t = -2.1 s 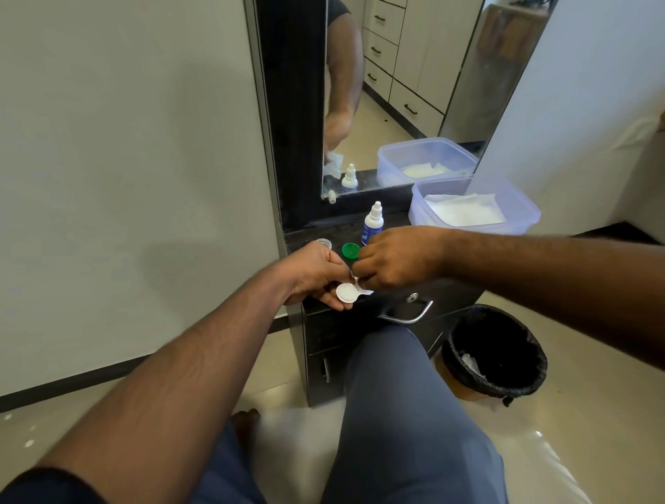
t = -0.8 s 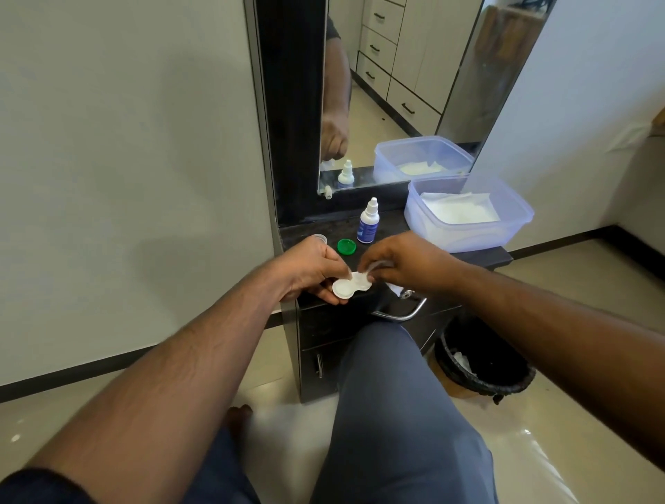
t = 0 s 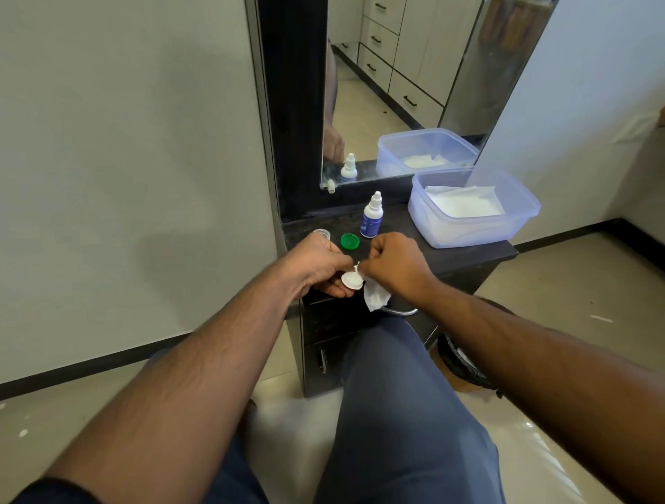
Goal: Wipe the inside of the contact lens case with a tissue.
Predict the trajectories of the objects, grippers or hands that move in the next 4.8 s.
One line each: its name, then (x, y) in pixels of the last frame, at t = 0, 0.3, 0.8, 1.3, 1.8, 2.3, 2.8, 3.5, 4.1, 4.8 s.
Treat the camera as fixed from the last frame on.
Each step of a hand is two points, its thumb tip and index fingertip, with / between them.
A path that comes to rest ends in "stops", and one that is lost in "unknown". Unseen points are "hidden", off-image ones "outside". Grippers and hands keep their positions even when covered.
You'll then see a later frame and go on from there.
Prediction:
white tissue: (375, 295) (380, 291) (368, 273) (365, 273) (376, 270) (396, 263) (388, 287) (390, 287) (389, 294) (354, 306)
right hand: (362, 267)/(375, 267) (364, 267)/(366, 264) (381, 270)/(360, 265) (376, 280)/(366, 271) (370, 252)/(363, 247) (401, 257)/(391, 249) (362, 261)/(353, 256) (361, 265)/(352, 257) (355, 269)/(350, 262) (364, 283)/(365, 284)

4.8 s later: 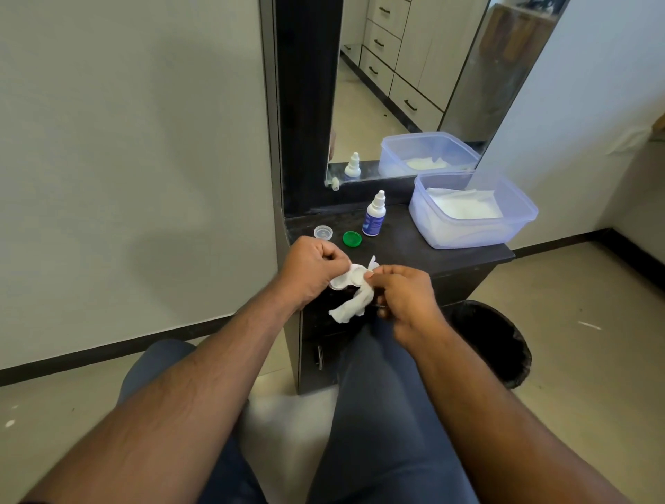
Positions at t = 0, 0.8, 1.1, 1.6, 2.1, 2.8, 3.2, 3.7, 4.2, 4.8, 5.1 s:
white tissue: (355, 301) (384, 296) (379, 301) (365, 313) (363, 311) (404, 266) (378, 272) (365, 275) (379, 292) (370, 309) (364, 315)
right hand: (366, 280)/(367, 280) (374, 288)/(364, 283) (375, 290)/(368, 287) (356, 285)/(364, 292) (359, 273)/(359, 280) (410, 238)/(407, 234) (365, 279)/(355, 271) (365, 274)/(368, 274) (378, 263)/(381, 264) (373, 289)/(370, 284) (370, 293)/(368, 288)

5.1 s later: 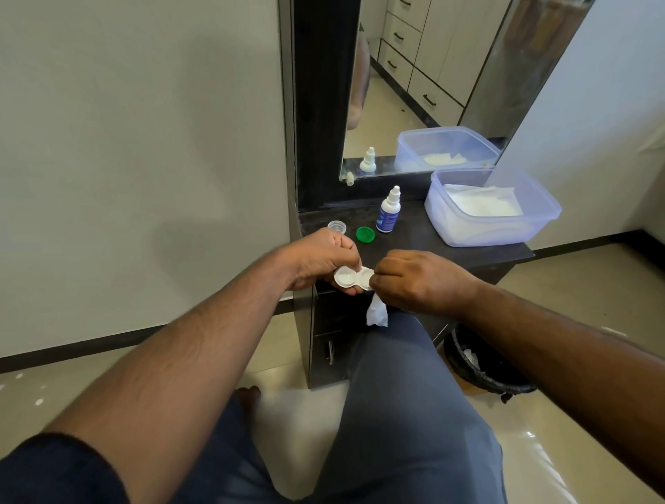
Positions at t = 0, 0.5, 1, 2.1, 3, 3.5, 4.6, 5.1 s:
white contact lens case: (354, 277) (358, 272) (362, 272) (360, 267) (360, 244) (374, 256) (369, 246) (373, 258)
white tissue: (376, 311) (365, 307) (390, 287) (365, 305) (373, 288) (384, 296) (361, 299) (411, 279)
left hand: (358, 269)/(362, 271) (354, 270)/(348, 266) (357, 267)/(356, 264) (355, 264)/(351, 262) (355, 248)/(356, 245) (370, 265)/(360, 261) (360, 262)/(355, 259) (367, 256)/(363, 254)
right hand: (382, 289)/(381, 284) (370, 273)/(373, 281) (378, 249)/(373, 241) (380, 278)/(379, 277) (378, 254)/(378, 244) (378, 267)/(380, 268) (381, 263)/(380, 277) (413, 256)/(407, 251)

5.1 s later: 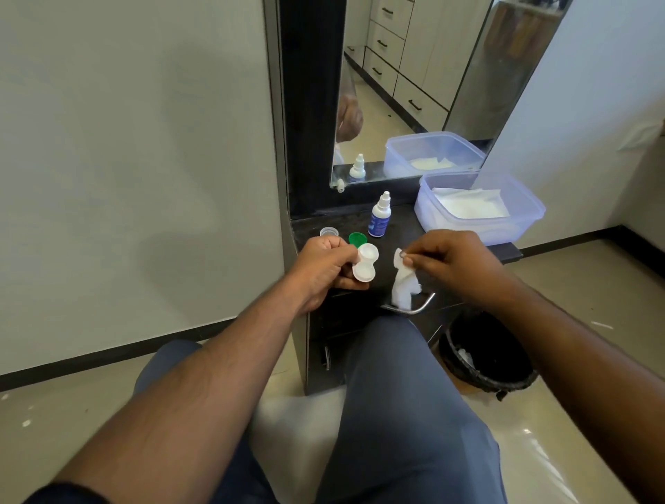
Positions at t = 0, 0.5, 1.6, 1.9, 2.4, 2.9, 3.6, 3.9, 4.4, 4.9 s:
white contact lens case: (366, 263) (365, 269) (356, 272) (354, 273) (347, 293) (348, 300) (341, 279) (348, 274) (357, 285) (363, 306)
white tissue: (404, 283) (369, 302) (360, 313) (361, 318) (366, 343) (356, 352) (360, 277) (370, 289) (362, 335) (382, 326)
left hand: (360, 261)/(356, 260) (362, 268)/(358, 263) (348, 277)/(343, 272) (351, 283)/(348, 280) (352, 310)/(355, 315) (344, 316)/(350, 324) (335, 293)/(344, 283) (339, 282)/(332, 282) (345, 284)/(343, 288) (352, 307)/(350, 311)
right hand: (405, 259)/(399, 256) (386, 291)/(369, 282) (364, 288)/(375, 295) (365, 293)/(374, 303) (362, 302)/(362, 311) (356, 314)/(364, 327) (365, 291)/(370, 296) (382, 264)/(381, 265) (372, 291)/(367, 283) (381, 280)/(377, 275)

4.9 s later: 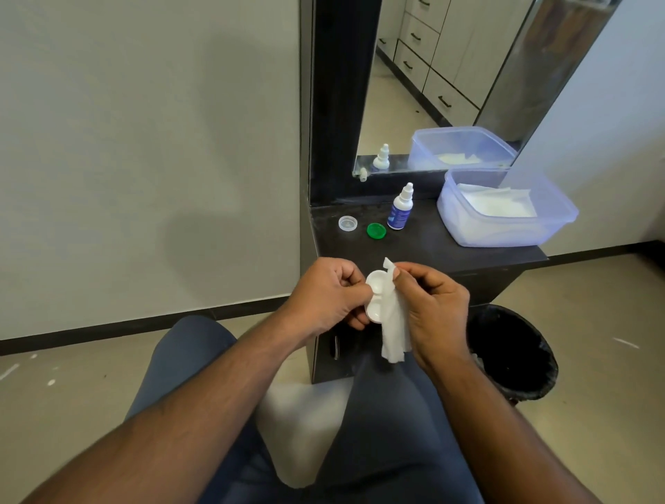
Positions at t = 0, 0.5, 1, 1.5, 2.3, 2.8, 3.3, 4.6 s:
white contact lens case: (376, 295) (366, 305) (356, 310) (373, 292) (385, 241) (391, 245) (380, 253) (376, 269)
white tissue: (394, 317) (387, 310) (388, 332) (384, 314) (377, 289) (380, 275) (393, 265) (416, 274)
left hand: (365, 296)/(362, 300) (366, 295)/(363, 298) (351, 299)/(354, 302) (361, 281)/(365, 283) (371, 240)/(374, 244) (377, 248)/(384, 240) (367, 235)/(368, 243) (370, 257)/(372, 262)
right hand: (396, 271)/(393, 264) (386, 281)/(374, 277) (381, 294)/(371, 290) (394, 270)/(387, 264) (403, 263)/(394, 255) (403, 249)/(393, 243) (405, 242)/(404, 236) (410, 249)/(404, 238)

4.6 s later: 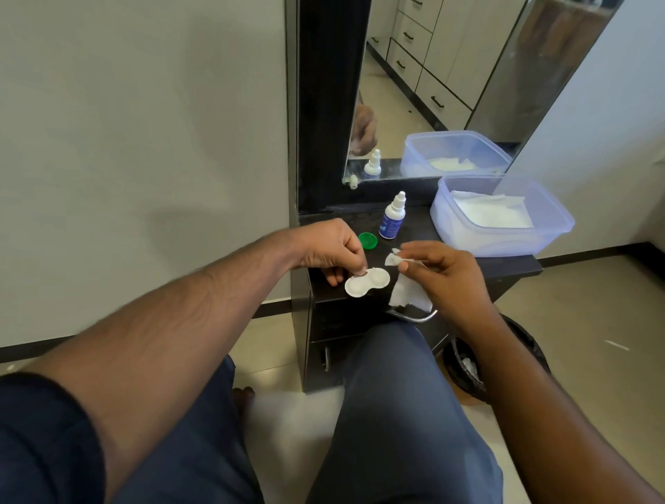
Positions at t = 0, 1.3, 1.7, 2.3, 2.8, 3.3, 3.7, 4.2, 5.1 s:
white tissue: (408, 289) (403, 304) (394, 314) (382, 333) (384, 332) (377, 322) (383, 313) (383, 306) (388, 301)
right hand: (402, 262)/(396, 251) (387, 270)/(374, 267) (383, 284)/(374, 272) (370, 287)/(364, 279) (376, 289)/(370, 279) (367, 281)/(367, 287) (371, 286)/(365, 284) (372, 272)/(363, 271) (392, 267)/(377, 255)

